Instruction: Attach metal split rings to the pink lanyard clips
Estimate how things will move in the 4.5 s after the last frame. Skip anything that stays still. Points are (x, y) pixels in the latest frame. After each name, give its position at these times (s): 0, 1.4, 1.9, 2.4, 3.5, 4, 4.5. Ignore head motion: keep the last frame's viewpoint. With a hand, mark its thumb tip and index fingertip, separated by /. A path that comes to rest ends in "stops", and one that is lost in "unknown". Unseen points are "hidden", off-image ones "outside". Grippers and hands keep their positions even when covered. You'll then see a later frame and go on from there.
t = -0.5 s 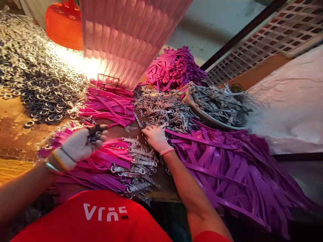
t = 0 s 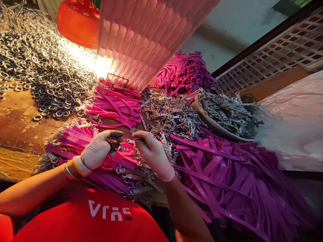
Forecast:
handful of metal rings: (113, 147) (116, 167) (131, 140) hidden hidden hidden (104, 142)
flat metal clip: (129, 141) (127, 156) (142, 143) (142, 140) (125, 150) (139, 146) hidden
left hand: (119, 142)/(123, 135) (124, 156)/(120, 161) (137, 136)/(135, 139) unknown
right hand: (136, 140)/(133, 135) (126, 155)/(126, 151) (140, 145)/(138, 150) (149, 146)/(144, 140) (122, 155)/(124, 148) (128, 156)/(133, 151) (163, 135)/(165, 134)

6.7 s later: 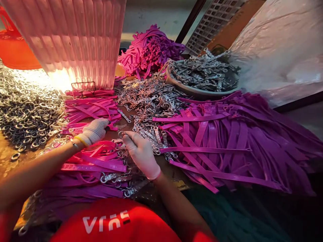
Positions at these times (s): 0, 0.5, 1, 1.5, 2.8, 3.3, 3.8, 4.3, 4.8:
handful of metal rings: hidden hidden hidden hidden hidden (72, 167) (84, 171) (84, 180) (91, 183)
flat metal clip: (123, 134) (117, 140) (116, 144) (104, 149) (114, 157) hidden hidden hidden hidden
pink strap: (94, 128) (94, 131) (87, 137) (75, 148) (91, 165) (79, 166) hidden hidden hidden
flat metal clip: hidden hidden hidden hidden hidden (138, 132) (121, 148) (99, 161) (99, 169)
right hand: (123, 138)/(119, 137) (119, 141)/(114, 137) (116, 145)/(112, 141) (104, 152)/(100, 148) (102, 171)/(107, 164) (138, 133)/(139, 131) (125, 141)/(124, 138) (97, 164)/(97, 155) (98, 170)/(90, 166)

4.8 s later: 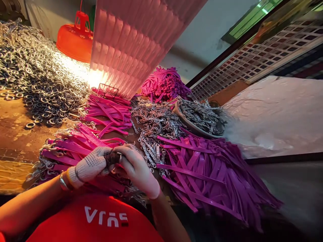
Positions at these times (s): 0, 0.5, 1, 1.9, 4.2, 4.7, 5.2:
handful of metal rings: (110, 165) (117, 157) hidden hidden hidden (109, 149) (105, 162)
flat metal clip: (121, 156) (136, 149) (138, 144) (128, 145) (132, 159) hidden hidden
pink strap: hidden hidden (108, 123) (110, 137) (103, 146) (104, 143) hidden
flat metal clip: hidden hidden hidden hidden hidden (144, 141) (134, 147)
left hand: (119, 156)/(115, 165) (126, 150)/(125, 153) (129, 134)/(127, 134) (113, 151)/(113, 154) (75, 118)/(81, 114) (112, 138)/(118, 141) (115, 148)/(115, 156)
right hand: (121, 156)/(114, 151) (127, 155)/(124, 156) (145, 147)/(139, 142) (122, 150)/(117, 145) (129, 166)/(134, 156) (145, 141)/(144, 141) (142, 142)/(139, 139)

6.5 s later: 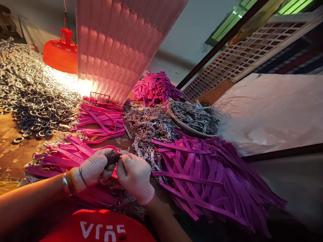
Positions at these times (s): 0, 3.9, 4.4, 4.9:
flat metal clip: (123, 153) (121, 145) (119, 148) (98, 141)
right hand: (121, 160)/(121, 165) (121, 149)/(119, 146) (120, 152)/(117, 149) (104, 145)/(99, 140)

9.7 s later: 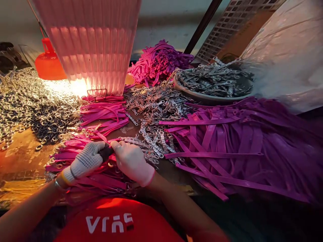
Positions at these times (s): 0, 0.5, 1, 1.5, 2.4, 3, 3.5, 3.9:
handful of metal rings: hidden hidden hidden hidden (99, 160) (95, 162) (96, 164) (101, 167)
flat metal clip: (121, 141) (127, 139) (119, 148) (129, 141) hidden hidden hidden hidden
pink strap: (100, 136) (103, 135) (100, 136) (95, 143) hidden hidden hidden hidden
flat metal clip: hidden hidden hidden hidden hidden hidden (144, 137) (114, 141)
left hand: (108, 152)/(106, 157) (110, 157)/(110, 160) (111, 156)/(110, 161) (71, 142)/(77, 138) (106, 142)/(109, 143) (101, 148)/(106, 146) (104, 148)/(110, 149) (108, 153)/(113, 158)
right hand: (116, 151)/(113, 145) (119, 147)/(113, 142) (114, 156)/(116, 153) (115, 159)/(122, 156) (124, 120)/(127, 120) (128, 117)/(129, 116) (145, 138)/(143, 136) (120, 146)/(114, 138)

